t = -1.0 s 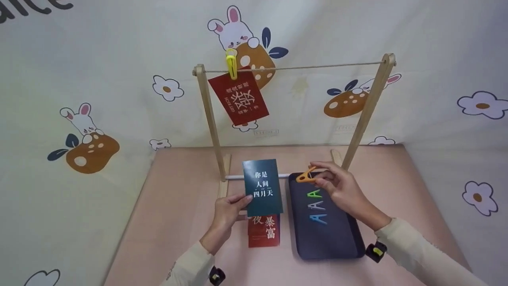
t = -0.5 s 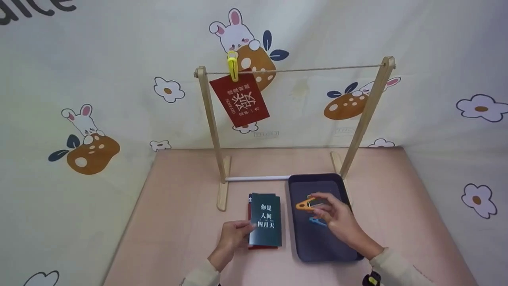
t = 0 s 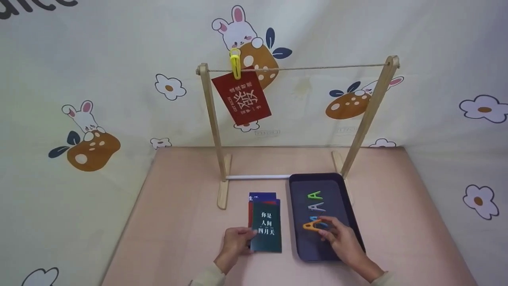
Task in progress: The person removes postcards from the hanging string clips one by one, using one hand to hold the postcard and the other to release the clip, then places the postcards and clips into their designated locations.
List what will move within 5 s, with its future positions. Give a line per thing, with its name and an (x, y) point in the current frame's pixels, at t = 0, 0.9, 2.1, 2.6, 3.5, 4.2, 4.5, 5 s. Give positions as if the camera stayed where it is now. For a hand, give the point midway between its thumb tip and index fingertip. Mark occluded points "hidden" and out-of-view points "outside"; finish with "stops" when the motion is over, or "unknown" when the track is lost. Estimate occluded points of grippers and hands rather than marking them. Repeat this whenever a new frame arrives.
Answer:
red postcard with large character: (241, 96) (241, 96) (241, 96) (241, 96) (241, 96) (241, 102) (242, 103) (246, 106)
left hand: (253, 234) (247, 234) (243, 178) (242, 140) (236, 115) (232, 119) (234, 120) (236, 122)
right hand: (315, 227) (322, 232) (308, 165) (283, 110) (246, 59) (228, 68) (226, 62) (228, 67)

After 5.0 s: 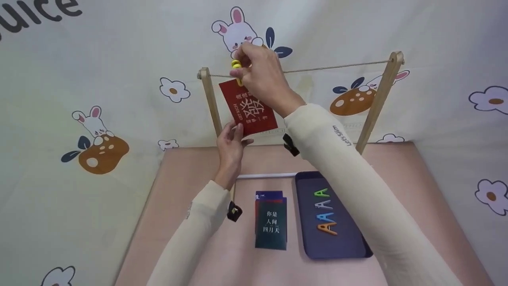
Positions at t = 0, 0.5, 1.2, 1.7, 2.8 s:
red postcard with large character: (248, 106) (253, 112) (248, 153) (259, 192) (265, 228)
yellow clip: (237, 71) (246, 60) (297, 97) (303, 151) (330, 236)
left hand: (239, 122) (242, 130) (235, 171) (244, 208) (249, 241)
right hand: (229, 68) (240, 55) (297, 91) (305, 152) (330, 237)

